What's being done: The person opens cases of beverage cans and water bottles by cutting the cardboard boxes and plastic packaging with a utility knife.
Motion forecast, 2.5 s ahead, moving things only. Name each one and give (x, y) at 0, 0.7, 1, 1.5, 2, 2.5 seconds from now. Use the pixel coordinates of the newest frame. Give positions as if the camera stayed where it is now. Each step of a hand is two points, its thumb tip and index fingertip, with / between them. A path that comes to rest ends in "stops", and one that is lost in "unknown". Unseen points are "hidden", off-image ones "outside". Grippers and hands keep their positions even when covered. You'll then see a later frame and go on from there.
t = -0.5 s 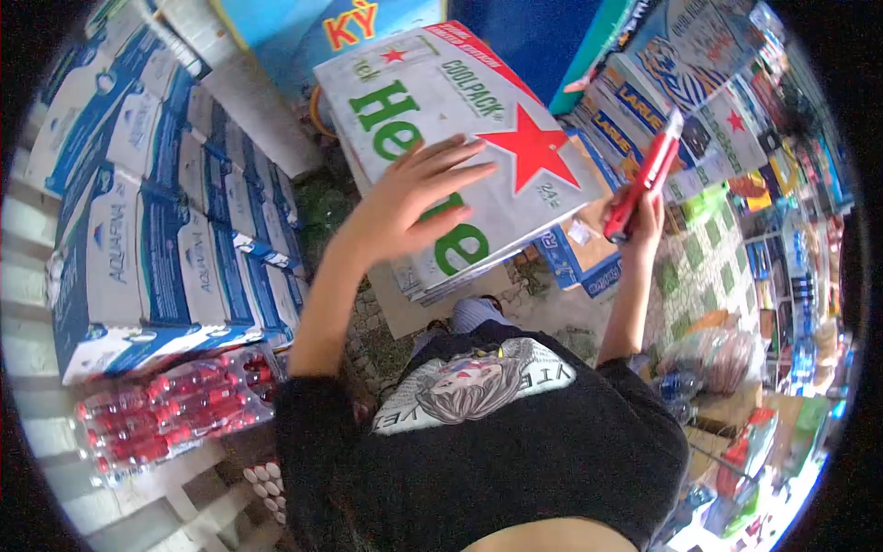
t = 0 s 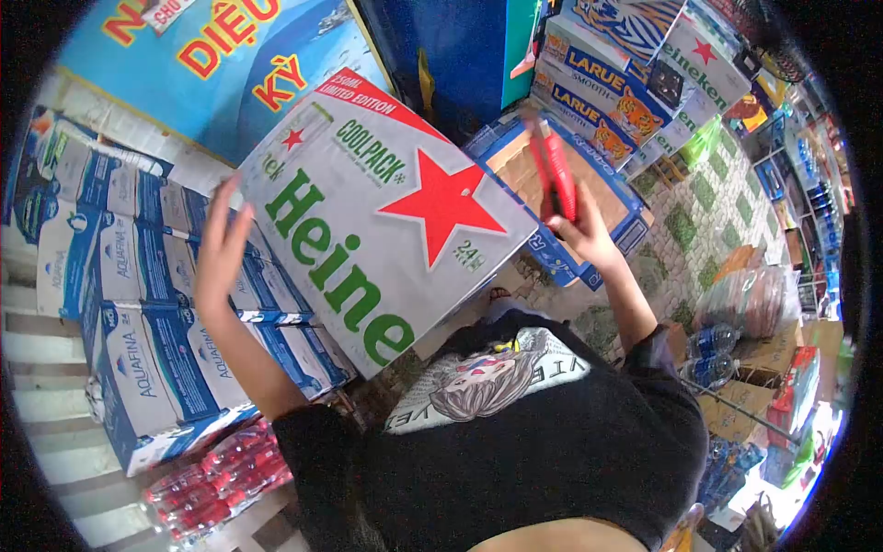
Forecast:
white Heineken cardboard case: (375, 214) (406, 164) (399, 173) stops
red utility knife: (555, 168) (513, 191) (515, 188) (514, 190) (510, 186) (502, 192)
left hand: (260, 219)/(241, 187) (496, 266)/(485, 215) (498, 268)/(478, 216) (494, 272)/(477, 223) stops
right hand: (547, 223)/(550, 191) (546, 205)/(526, 182) (542, 196)/(524, 180) (535, 193)/(521, 182) (529, 189)/(516, 176) (524, 193)/(512, 183)

